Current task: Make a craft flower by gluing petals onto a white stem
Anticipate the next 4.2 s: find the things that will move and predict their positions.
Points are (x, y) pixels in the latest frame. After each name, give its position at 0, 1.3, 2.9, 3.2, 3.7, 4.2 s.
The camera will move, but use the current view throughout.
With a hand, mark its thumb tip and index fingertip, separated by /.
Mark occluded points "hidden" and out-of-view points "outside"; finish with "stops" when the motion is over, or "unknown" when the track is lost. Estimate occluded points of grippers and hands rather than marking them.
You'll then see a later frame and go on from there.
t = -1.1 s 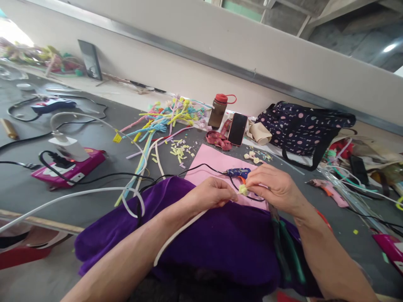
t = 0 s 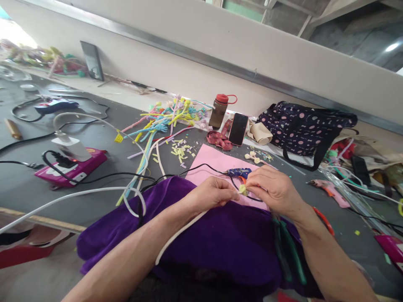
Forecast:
craft flower with white stem: (203, 214) (216, 205) (218, 205) (217, 205) (215, 206) (232, 207)
scissors with red and yellow handles: (321, 218) (321, 218) (321, 218) (321, 218) (304, 211) (351, 198)
left hand: (242, 196)/(237, 202) (240, 185)/(236, 191) (235, 184)/(231, 184) (235, 182)/(229, 183) (233, 179)/(228, 181) (228, 180)/(227, 182)
right hand: (248, 188)/(246, 191) (256, 181)/(247, 178) (274, 177)/(263, 178) (323, 194)/(314, 184) (309, 218)/(309, 202) (305, 204)/(310, 177)

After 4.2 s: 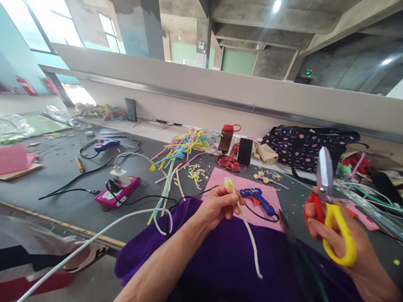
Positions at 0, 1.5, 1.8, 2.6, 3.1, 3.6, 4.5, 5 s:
scissors with red and yellow handles: (329, 206) (257, 212) (259, 211) (259, 209) (259, 209) (259, 208) (272, 207) (294, 203)
left hand: (240, 197)/(239, 199) (248, 201)/(250, 199) (248, 201)/(250, 201) (245, 199)/(247, 201) (244, 197)/(245, 199) (245, 196)/(245, 199) (241, 192)/(242, 197) (239, 192)/(242, 198)
right hand: (312, 219)/(314, 193) (246, 223)/(252, 197) (247, 223)/(252, 198) (248, 220)/(252, 197) (249, 220)/(252, 197) (250, 218)/(252, 197) (259, 211)/(262, 191) (282, 204)/(283, 188)

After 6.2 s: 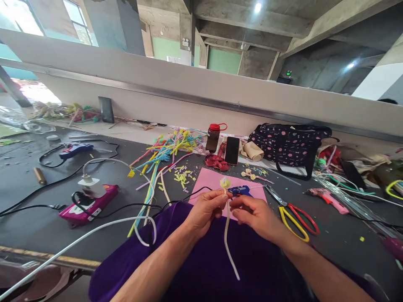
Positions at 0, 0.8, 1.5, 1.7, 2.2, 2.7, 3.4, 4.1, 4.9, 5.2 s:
craft flower with white stem: (227, 225) (246, 208) (232, 220) (229, 221) (233, 225) (222, 224) (224, 224) (224, 224) (228, 218) (227, 217)
blue hot glue gun: (241, 190) (241, 190) (241, 190) (241, 190) (241, 190) (241, 190) (248, 183) (263, 170) (266, 178) (258, 185)
left hand: (229, 195)/(232, 198) (229, 196)/(231, 194) (232, 199)/(233, 199) (232, 199)/(230, 201) (231, 198)/(228, 203) (224, 189)/(223, 198) (223, 190)/(222, 197) (223, 189)/(222, 197) (220, 188)/(218, 190) (222, 190)/(220, 191)
right hand: (233, 211)/(228, 209) (246, 194)/(243, 195) (231, 206)/(234, 213) (229, 209)/(232, 217) (228, 215)/(231, 224) (243, 204)/(242, 209) (254, 193)/(254, 189) (264, 181)/(264, 169) (260, 192)/(256, 187) (250, 202)/(246, 197)

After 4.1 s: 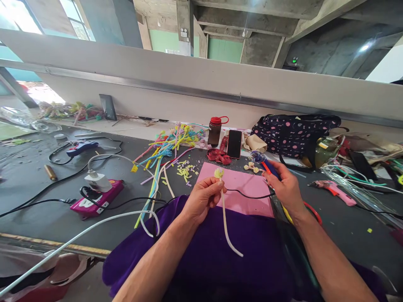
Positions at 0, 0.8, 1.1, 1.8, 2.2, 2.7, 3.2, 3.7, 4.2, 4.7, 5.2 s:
blue hot glue gun: (263, 162) (265, 169) (257, 176) (245, 188) stops
right hand: (265, 173)/(265, 162) (261, 184)/(257, 180) (251, 194)/(246, 189) (250, 201)/(244, 197) (249, 201)/(244, 196) (248, 201)/(245, 198) (248, 201)/(243, 195) (248, 201)/(243, 195) (248, 200)/(243, 196) (248, 201)/(242, 193) (248, 199)/(242, 192)

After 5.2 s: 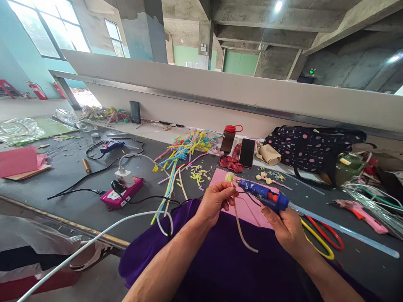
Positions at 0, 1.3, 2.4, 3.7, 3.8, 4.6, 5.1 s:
craft flower with white stem: (237, 215) (236, 215) (237, 220) (227, 223) (227, 221) (242, 234) (243, 234)
blue hot glue gun: (264, 194) (268, 191) (259, 208) hidden hidden (260, 190) (260, 190)
small pale yellow petal: hidden hidden hidden hidden (205, 172) (252, 205) (253, 203)
left hand: (236, 187)/(234, 191) (234, 185)/(233, 189) (242, 199)/(243, 203) (231, 196)/(234, 197) (229, 193)/(232, 194) (251, 201)/(249, 205) (251, 200)/(249, 208)
right hand: (264, 209)/(257, 201) (268, 206)/(261, 205) (256, 197)/(254, 194) (203, 173)/(201, 173) (207, 172)/(205, 172) (254, 206)/(253, 204) (259, 199)/(253, 198)

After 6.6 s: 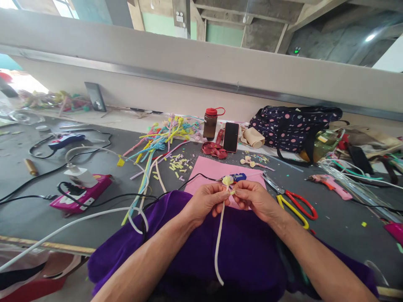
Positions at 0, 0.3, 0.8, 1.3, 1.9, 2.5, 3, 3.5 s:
craft flower with white stem: (221, 225) (220, 225) (214, 223) (211, 226) (208, 229) (206, 232) stops
small pale yellow petal: (232, 192) (232, 193) (230, 191) (239, 191) (243, 196) stops
left hand: (231, 191)/(228, 200) (233, 193)/(229, 201) (230, 191)/(226, 202) (232, 195)/(229, 205) (233, 204)/(233, 210) stops
right hand: (234, 192)/(236, 195) (235, 193)/(236, 197) (234, 192)/(232, 193) (245, 191)/(242, 193) (248, 193)/(244, 195) (245, 197)/(241, 198) stops

